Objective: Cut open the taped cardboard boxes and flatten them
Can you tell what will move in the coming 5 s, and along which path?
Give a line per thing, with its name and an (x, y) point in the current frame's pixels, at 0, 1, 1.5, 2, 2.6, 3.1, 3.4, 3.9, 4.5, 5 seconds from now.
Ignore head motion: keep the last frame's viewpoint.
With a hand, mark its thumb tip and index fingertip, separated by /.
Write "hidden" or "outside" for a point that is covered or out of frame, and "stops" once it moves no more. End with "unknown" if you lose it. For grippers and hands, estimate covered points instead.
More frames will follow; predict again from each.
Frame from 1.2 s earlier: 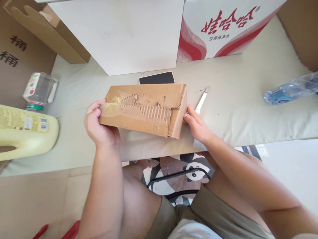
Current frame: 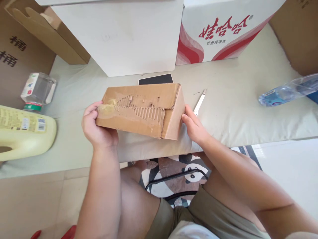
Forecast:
brown cardboard box with torn tape strip: (142, 110) (142, 110) (142, 110) (142, 110) (143, 111) (143, 111) (143, 111) (143, 111) (143, 110) (150, 103)
left hand: (96, 113)/(98, 107) (97, 113)/(98, 107) (97, 113)/(99, 107) (98, 113)/(100, 107) (99, 112)/(100, 106) (99, 113)/(101, 107) (98, 112)/(100, 106) (99, 112)/(100, 107) (98, 112)/(100, 106) (99, 107)/(106, 106)
right hand: (179, 114)/(174, 110) (179, 113)/(173, 110) (180, 114)/(174, 110) (180, 114)/(173, 109) (180, 115)/(175, 112) (180, 115)/(175, 112) (180, 115)/(176, 113) (180, 116)/(176, 113) (179, 114)/(175, 110) (188, 106)/(177, 103)

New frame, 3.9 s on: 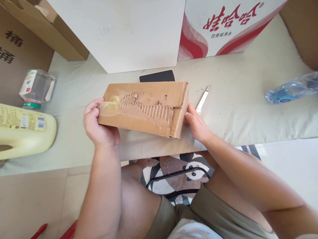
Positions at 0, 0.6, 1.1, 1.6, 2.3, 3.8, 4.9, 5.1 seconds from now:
brown cardboard box with torn tape strip: (144, 108) (144, 108) (151, 100) (166, 89) (159, 100) (156, 101) stops
white utility knife: (203, 100) (203, 100) (203, 100) (203, 100) (203, 100) (210, 133) (215, 133) (211, 132)
left hand: (98, 110)/(98, 104) (97, 110)/(99, 104) (98, 105)/(105, 103) (136, 115)/(149, 117) (141, 128)/(146, 111) (146, 126)/(151, 111) stops
right hand: (183, 113)/(178, 110) (182, 111)/(177, 108) (191, 103)/(179, 101) unknown

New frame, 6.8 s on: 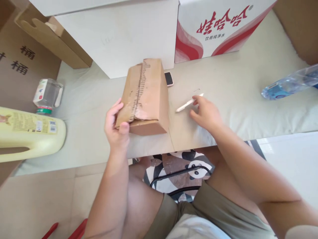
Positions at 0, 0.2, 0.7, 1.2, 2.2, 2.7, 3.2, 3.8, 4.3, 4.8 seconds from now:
brown cardboard box with torn tape strip: (144, 97) (135, 96) (142, 97) (147, 94) (142, 115) (148, 99) outside (261, 16) stops
white utility knife: (188, 104) (189, 107) (198, 114) stops
left hand: (123, 126)/(122, 106) (91, 120)/(101, 113) (125, 117)/(113, 112) (125, 114)/(131, 113) (113, 112)/(114, 115) (104, 108)/(112, 107) (104, 108)/(109, 110) (92, 113)/(96, 114) (71, 125)/(71, 128) (66, 127)/(61, 130)
right hand: (192, 111)/(191, 99) (191, 110)/(188, 101) (169, 126)/(168, 101) (166, 118)/(174, 108) (188, 102)/(187, 107) (195, 104)/(201, 111) outside (213, 57)/(212, 53) (106, 87)/(102, 84) (58, 54)/(54, 50)

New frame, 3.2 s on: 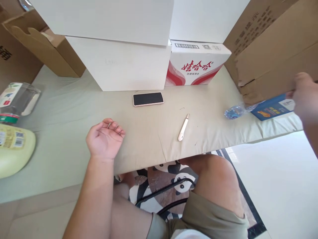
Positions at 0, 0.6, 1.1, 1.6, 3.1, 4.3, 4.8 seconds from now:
brown cardboard box with torn tape strip: (278, 56) (221, 72) stops
brown cardboard box with notched flaps: (50, 50) (50, 50) (50, 50) (49, 51) (141, 129) (147, 106) (142, 123)
left hand: (105, 121)/(108, 123) (89, 125)/(94, 126) (58, 137)/(59, 140) (48, 139)/(43, 143) (108, 126)/(96, 122) (125, 121)/(135, 126) (122, 126)/(113, 112)
right hand: (292, 77)/(297, 77) (194, 88)/(193, 85) (103, 100)/(98, 97) (51, 64)/(48, 59) (172, 131)/(175, 114) (166, 133)/(160, 116) (165, 134)/(161, 133)

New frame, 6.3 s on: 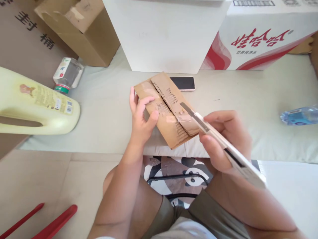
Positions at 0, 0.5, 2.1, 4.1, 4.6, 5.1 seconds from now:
brown cardboard box with notched flaps: (167, 110) (168, 109) (150, 109) (151, 91) outside outside
white utility knife: (224, 145) (208, 147) (205, 113) hidden (206, 110) (206, 110)
left hand: (158, 112)/(154, 101) (159, 114)/(155, 101) (118, 101)/(129, 101) (116, 97)/(122, 95) (122, 98)/(128, 100) (132, 98)/(137, 100)
right hand: (204, 138)/(203, 129) (192, 136)/(190, 135) (209, 120)/(207, 107) (220, 105)/(215, 101) outside outside

